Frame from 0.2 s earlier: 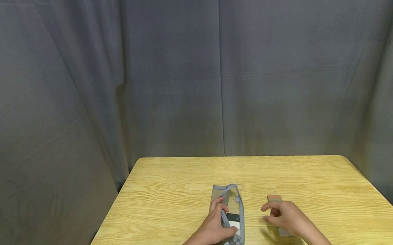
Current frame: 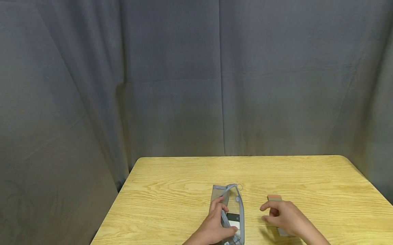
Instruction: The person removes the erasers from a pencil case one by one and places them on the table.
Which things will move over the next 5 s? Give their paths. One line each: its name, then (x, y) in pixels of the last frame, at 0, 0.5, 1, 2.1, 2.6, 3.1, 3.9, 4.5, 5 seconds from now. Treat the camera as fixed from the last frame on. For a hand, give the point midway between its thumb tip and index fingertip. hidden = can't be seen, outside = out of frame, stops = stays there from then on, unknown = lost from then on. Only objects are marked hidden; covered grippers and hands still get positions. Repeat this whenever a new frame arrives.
right hand: (258, 210) (253, 210) (248, 209) (240, 211) (239, 213) stops

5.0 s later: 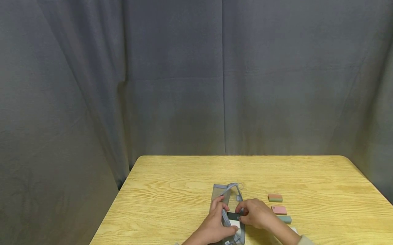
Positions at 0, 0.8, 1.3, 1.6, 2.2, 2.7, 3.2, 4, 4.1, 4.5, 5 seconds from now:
black eraser: (233, 216) (233, 215) (233, 215) (233, 215) (233, 214) (233, 214) (236, 213) (240, 209) (240, 207) (244, 205) (248, 204)
right hand: (237, 212) (236, 212) (236, 211) (237, 211) (236, 210) (236, 210) (237, 208) (241, 204) (242, 202) (245, 201) (249, 200)

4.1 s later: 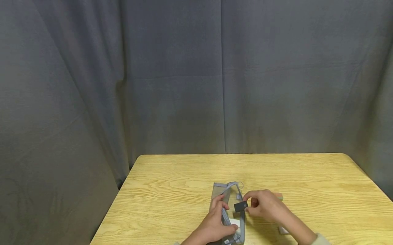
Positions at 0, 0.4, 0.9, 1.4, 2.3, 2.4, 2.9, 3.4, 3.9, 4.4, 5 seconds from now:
black eraser: (241, 206) (244, 204) (249, 203) (255, 201) (265, 198) (266, 198) (271, 196) (276, 194) (283, 193) (286, 192) (291, 194)
right hand: (242, 201) (245, 200) (249, 199) (255, 196) (265, 194) (266, 194) (272, 192) (277, 190) (282, 189) (285, 189) (290, 189)

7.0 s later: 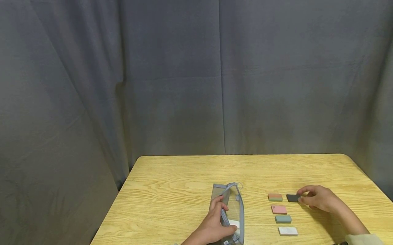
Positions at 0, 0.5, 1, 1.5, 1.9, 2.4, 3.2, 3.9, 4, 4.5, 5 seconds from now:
left hand: (232, 215) (231, 214) (231, 214) (231, 214) (231, 214) (231, 214) (226, 209) stops
right hand: (292, 192) (285, 191) (274, 194) (262, 199) (257, 201) (252, 205) (242, 212) (237, 216) (237, 216) (236, 218) (235, 220)

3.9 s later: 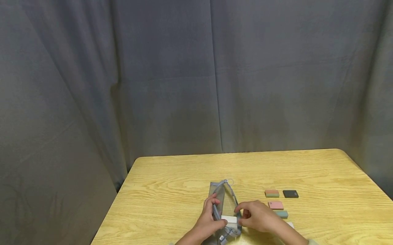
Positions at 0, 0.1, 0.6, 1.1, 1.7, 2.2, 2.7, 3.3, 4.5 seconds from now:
white eraser: (229, 219) (229, 219) (229, 219) (229, 219) (229, 219) (232, 216) (236, 212) (246, 205) (267, 198)
right hand: (235, 213) (234, 214) (234, 215) (233, 217) (233, 216) (236, 211) (239, 207) (248, 201) (267, 197)

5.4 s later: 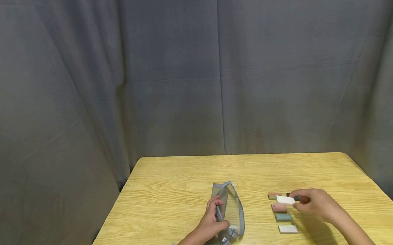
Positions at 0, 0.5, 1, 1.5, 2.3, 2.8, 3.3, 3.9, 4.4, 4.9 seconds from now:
white eraser: (286, 200) (293, 202) (296, 204) (297, 207) stops
right hand: (286, 197) (294, 199) (297, 200) (297, 201) (298, 202) (290, 196) (279, 194) (266, 198) (254, 201) (246, 207)

